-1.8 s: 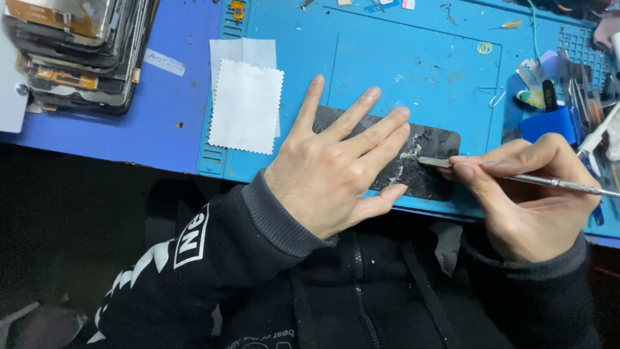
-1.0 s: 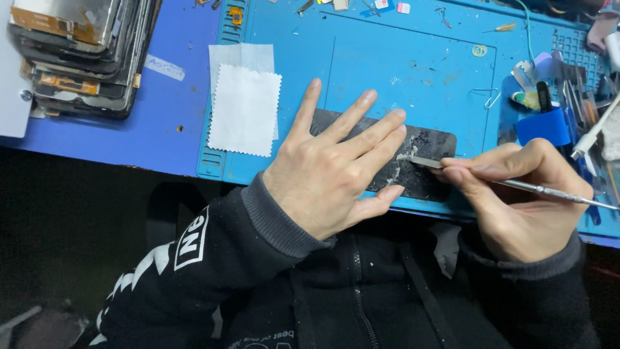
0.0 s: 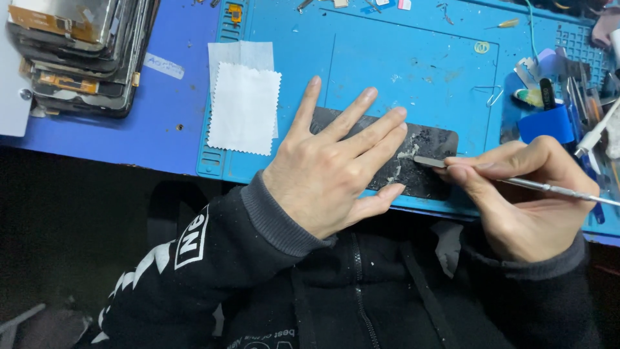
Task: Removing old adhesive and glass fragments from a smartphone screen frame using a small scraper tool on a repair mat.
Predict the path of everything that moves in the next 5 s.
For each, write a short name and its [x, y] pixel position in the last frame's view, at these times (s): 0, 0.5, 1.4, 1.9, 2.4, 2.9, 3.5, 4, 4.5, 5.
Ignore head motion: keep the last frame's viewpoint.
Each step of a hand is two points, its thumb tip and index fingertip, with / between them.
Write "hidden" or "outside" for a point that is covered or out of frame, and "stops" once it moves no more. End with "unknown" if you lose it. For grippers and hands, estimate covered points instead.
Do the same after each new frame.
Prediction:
thin metal scraper tool: [542, 187] [539, 186] [539, 179] [539, 178] [546, 178] [561, 170] [538, 174] [538, 177] [544, 175] [539, 179]
left hand: [398, 192]/[399, 128] [398, 192]/[399, 128] [407, 193]/[409, 128] [409, 193]/[412, 126] [406, 189]/[410, 125] [400, 190]/[400, 127] [397, 189]/[395, 126] stops
right hand: [466, 162]/[497, 174] [463, 161]/[493, 171] [460, 169]/[487, 179] [462, 165]/[488, 175] [466, 162]/[497, 176] [472, 162]/[518, 146] [460, 154]/[495, 159] [458, 155]/[498, 162] [460, 156]/[501, 164] [458, 159]/[493, 164]

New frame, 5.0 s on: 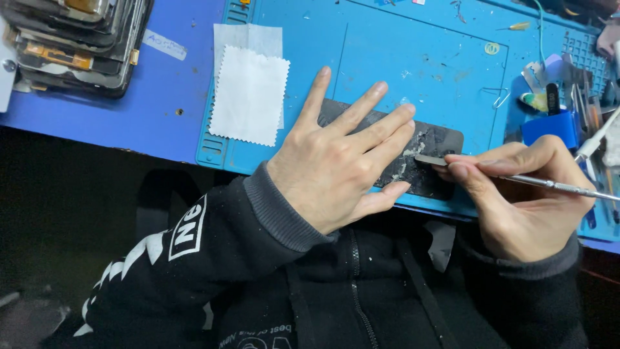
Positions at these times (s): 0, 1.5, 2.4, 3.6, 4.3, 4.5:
thin metal scraper tool: [546, 184] [542, 189] [535, 194] [531, 198] [533, 193] [528, 185]
right hand: [466, 160]/[501, 167] [463, 160]/[497, 172] [455, 166]/[495, 179] [451, 167]/[489, 179] [460, 169]/[488, 182] [456, 164]/[479, 172]

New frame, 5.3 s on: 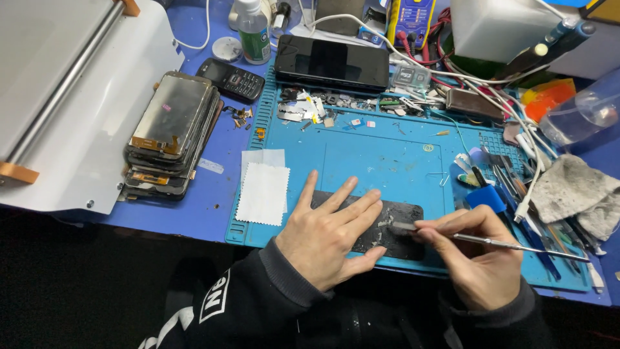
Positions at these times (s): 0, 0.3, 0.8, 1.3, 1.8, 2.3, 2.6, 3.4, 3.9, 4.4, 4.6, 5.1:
thin metal scraper tool: [485, 241] [495, 240] [481, 248] [466, 236] [466, 244] [471, 246] [470, 247] [472, 248] [466, 248] stops
right hand: [431, 233]/[447, 231] [437, 231]/[456, 223] [425, 235]/[446, 231] [412, 220]/[439, 226] [415, 227]/[437, 231] [416, 228]/[445, 236] [417, 230]/[444, 238] [418, 231]/[441, 237] [413, 231]/[439, 239] [418, 231]/[442, 239] [413, 234]/[436, 240] [414, 231]/[435, 239]

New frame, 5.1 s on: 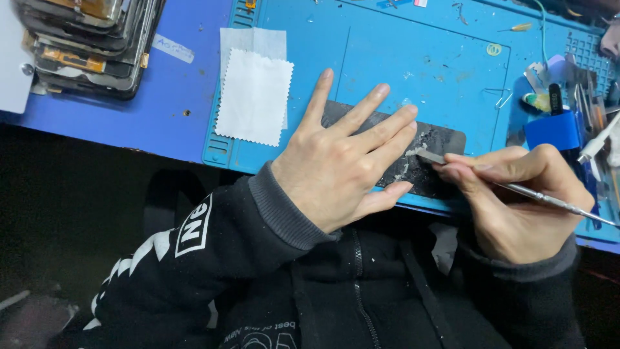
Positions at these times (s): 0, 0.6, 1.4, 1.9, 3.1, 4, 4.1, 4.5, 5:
thin metal scraper tool: [538, 196] [540, 195] [530, 198] [532, 199] [537, 192] [534, 195] [536, 195] [531, 196] [563, 193]
right hand: [464, 161]/[494, 174] [466, 163]/[499, 176] [458, 167]/[490, 179] [459, 167]/[489, 180] [458, 158]/[494, 170] [459, 163]/[489, 175] [461, 163]/[491, 174] [454, 162]/[486, 173] [482, 156]/[516, 166]

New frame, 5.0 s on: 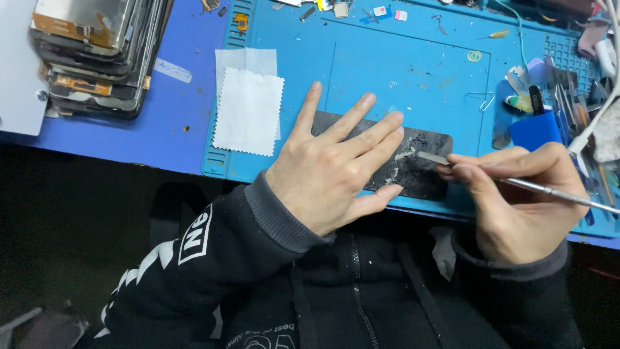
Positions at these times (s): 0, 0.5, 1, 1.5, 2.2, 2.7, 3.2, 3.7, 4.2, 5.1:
thin metal scraper tool: [545, 190] [546, 180] [531, 183] [532, 183] [542, 184] [538, 190] [524, 190] [519, 188] stops
left hand: [396, 193]/[394, 134] [400, 194]/[405, 128] [408, 192]/[410, 125] [412, 195]/[409, 115] [403, 197]/[394, 127] [400, 197]/[388, 131] stops
right hand: [467, 158]/[499, 166] [470, 166]/[506, 149] [462, 167]/[484, 162] [460, 170]/[483, 160] [466, 160]/[489, 161] [461, 162]/[493, 170] [452, 165]/[485, 175] [445, 160]/[480, 173] [450, 163]/[484, 172] [445, 161]/[477, 168]

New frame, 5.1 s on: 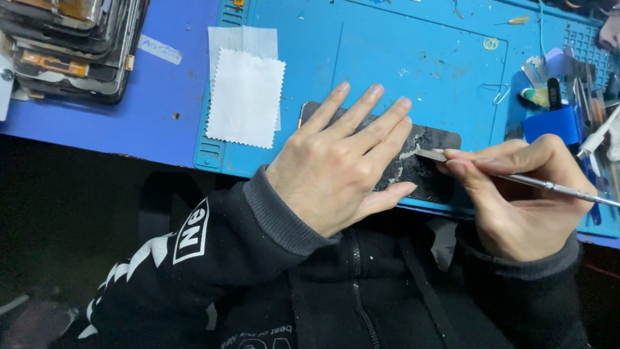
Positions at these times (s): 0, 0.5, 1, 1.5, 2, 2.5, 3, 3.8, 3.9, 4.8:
right hand: [464, 154]/[500, 164] [463, 163]/[498, 174] [469, 162]/[506, 172] [459, 165]/[493, 174] [468, 161]/[505, 175] [466, 165]/[502, 177] [460, 165]/[495, 178] [469, 163]/[503, 174] stops

